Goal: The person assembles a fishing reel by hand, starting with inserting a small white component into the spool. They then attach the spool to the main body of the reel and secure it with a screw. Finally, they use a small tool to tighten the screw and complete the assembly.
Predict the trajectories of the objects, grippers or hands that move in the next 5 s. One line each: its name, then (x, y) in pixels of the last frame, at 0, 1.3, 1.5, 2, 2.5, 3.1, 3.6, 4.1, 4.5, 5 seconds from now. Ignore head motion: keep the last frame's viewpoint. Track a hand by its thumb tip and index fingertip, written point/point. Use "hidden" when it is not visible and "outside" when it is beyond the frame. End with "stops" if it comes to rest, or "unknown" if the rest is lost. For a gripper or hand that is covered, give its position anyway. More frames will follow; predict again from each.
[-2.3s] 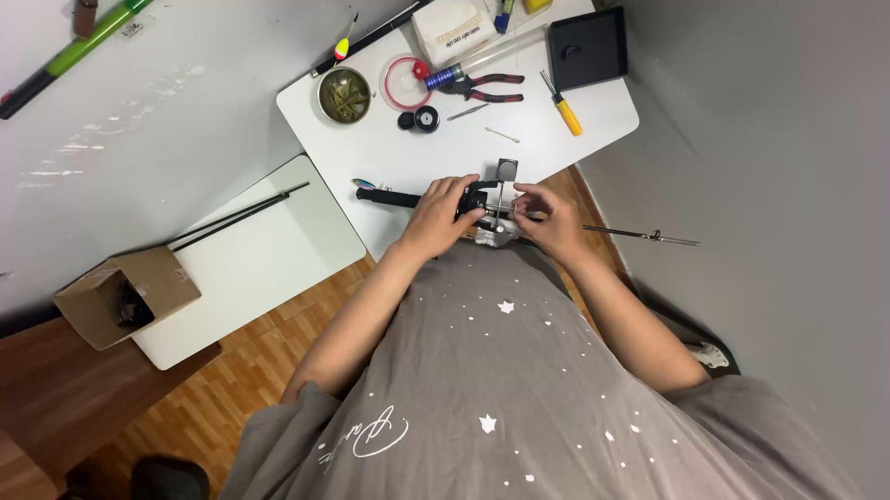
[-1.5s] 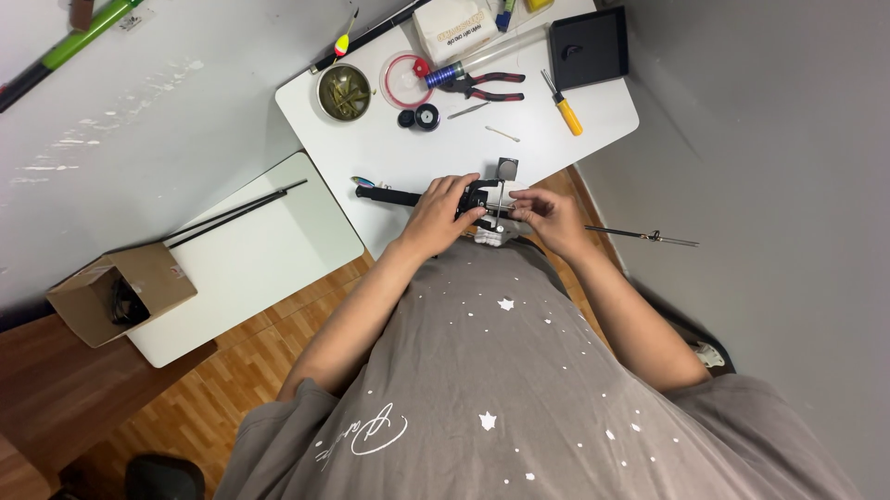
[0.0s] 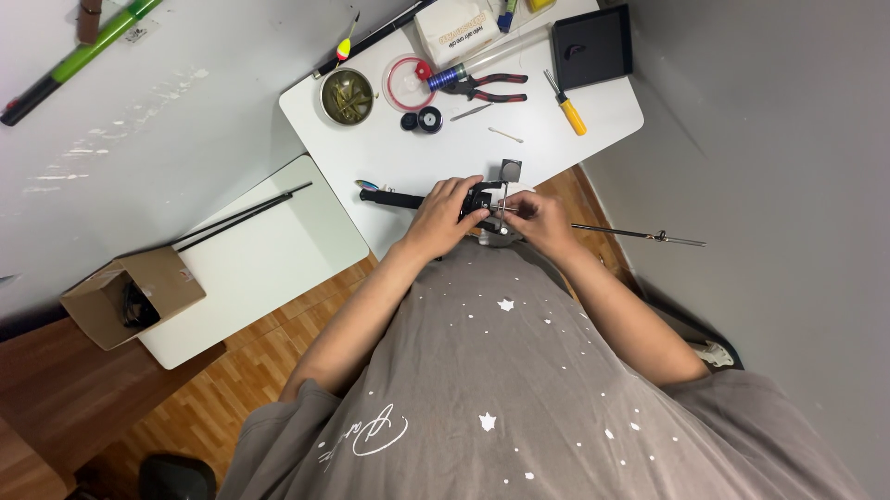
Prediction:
small black drag knob: (409, 122) (409, 122) (409, 122) (409, 122) (409, 122) (409, 122) (396, 123) (403, 138) (405, 139) (471, 140)
left hand: (485, 214)/(478, 177) (485, 213)/(479, 176) (485, 213)/(478, 175) (484, 212)/(477, 176) (482, 206)/(479, 176) (398, 136)/(394, 115) (397, 141)/(390, 125) (407, 149)/(399, 132) (407, 145)/(397, 137) (453, 138)/(477, 131)
right hand: (504, 215)/(505, 206) (500, 213)/(506, 202) (499, 214)/(505, 202) (499, 213)/(504, 201) (502, 221)/(507, 201) (538, 216)/(545, 197) (552, 230)/(558, 214) (552, 224)/(555, 207) (559, 214)/(561, 201) (545, 196)/(540, 174)

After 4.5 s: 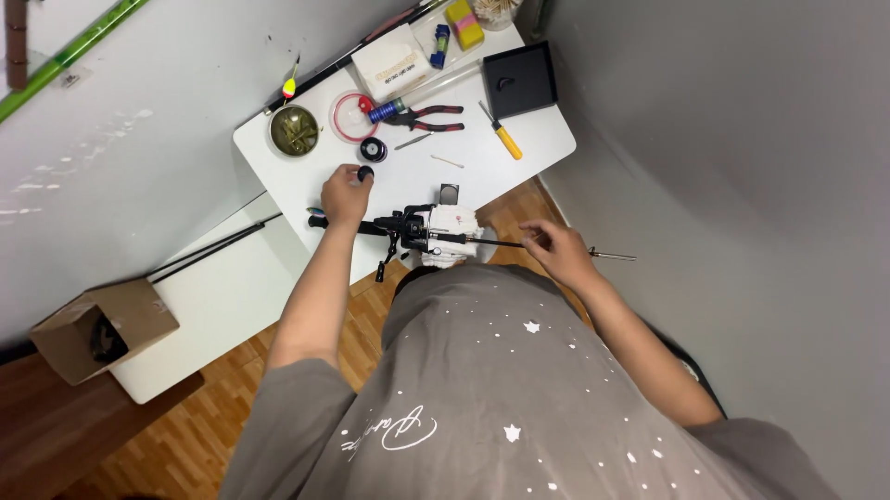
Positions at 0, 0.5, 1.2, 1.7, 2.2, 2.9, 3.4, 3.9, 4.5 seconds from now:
black reel spool: (373, 150) (373, 150) (373, 150) (373, 150) (366, 131) (391, 130) (477, 200) (494, 216) (503, 212)
small black drag knob: (366, 174) (427, 178) (504, 182) (476, 161) stops
cotton swab: (446, 161) (446, 161) (446, 161) (446, 161) (458, 155) (474, 145) (503, 187) (517, 210) (515, 208)
left hand: (369, 177)/(359, 170) (412, 173)/(435, 164) (411, 164)/(413, 159) (385, 172)/(366, 128) (385, 157)/(364, 141) (421, 152)/(402, 128) (489, 200)/(482, 167) (504, 214)/(499, 187) (507, 213)/(500, 186)
right hand: (523, 239)/(523, 226) (506, 225)/(499, 204) (496, 195)/(499, 172) (480, 179)/(477, 157) (460, 158)/(467, 154) (484, 154)/(484, 152) (505, 183)/(511, 176) (505, 208)/(518, 202) (511, 210)/(521, 204)

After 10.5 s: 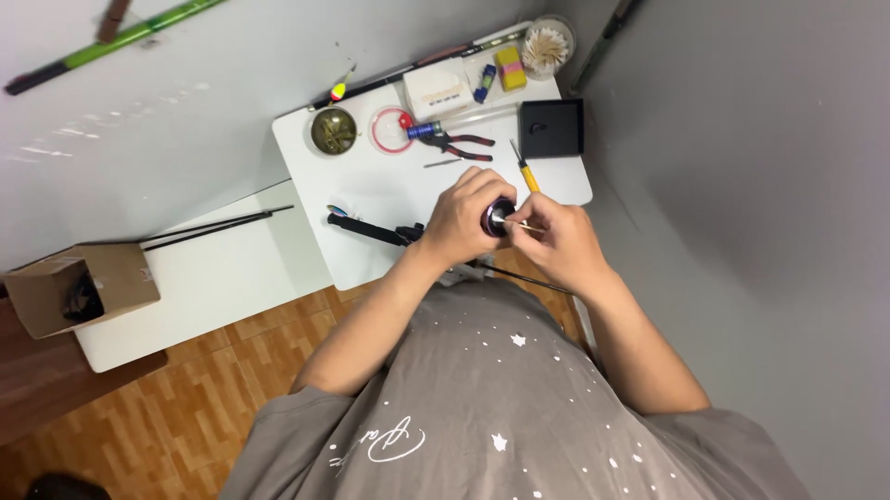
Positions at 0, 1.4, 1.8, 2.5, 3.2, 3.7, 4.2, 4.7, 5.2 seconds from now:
cotton swab: (519, 225) (505, 225) (500, 213) (504, 217) (530, 201) (514, 216) (516, 222) (568, 203) (581, 188)
right hand: (511, 224)/(522, 223) (497, 226)/(508, 225) (499, 215)/(506, 213) (502, 220)/(510, 219) (535, 200)/(532, 204) (504, 215)/(511, 203) (512, 220)/(515, 207) (567, 196)/(557, 205) (597, 186)/(583, 194)

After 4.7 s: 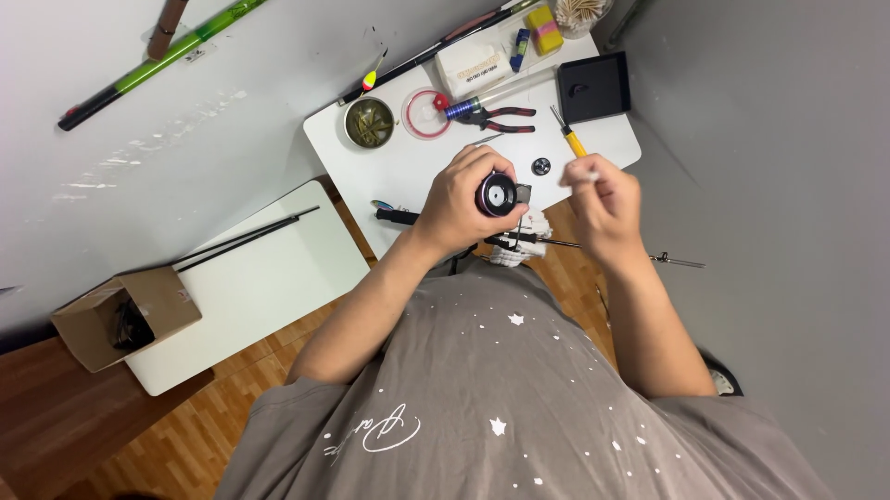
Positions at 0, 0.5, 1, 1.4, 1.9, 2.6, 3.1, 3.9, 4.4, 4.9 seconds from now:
cotton swab: (580, 179) (592, 163) (562, 191) (532, 196) stops
right hand: (578, 173)/(568, 183) (607, 158)/(594, 169) (567, 184)/(575, 180) (536, 199)/(543, 197) (536, 204)/(542, 203) stops

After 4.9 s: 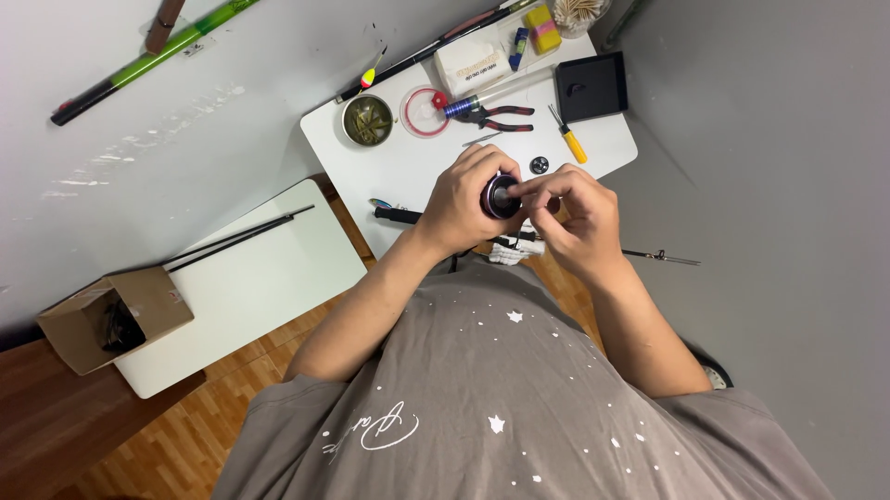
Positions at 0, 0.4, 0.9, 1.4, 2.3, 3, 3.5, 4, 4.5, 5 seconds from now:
black reel spool: (501, 196) (501, 197) (502, 196) (502, 196) (500, 196) (518, 191) (515, 191) (508, 193) stops
left hand: (526, 211)/(512, 180) (528, 213)/(513, 181) (528, 212)/(511, 180) (528, 211)/(511, 181) (527, 212)/(511, 177) (519, 216)/(529, 165) (529, 218)/(526, 165) (532, 209)/(509, 169) stops
right hand: (530, 200)/(540, 203) (528, 202)/(538, 205) (534, 193)/(539, 195) (525, 198)/(536, 199) (533, 204)/(539, 204) (556, 190)/(565, 196) (554, 195)/(563, 199) (534, 204)/(543, 206) (527, 204)/(534, 210) (536, 198)/(540, 200)

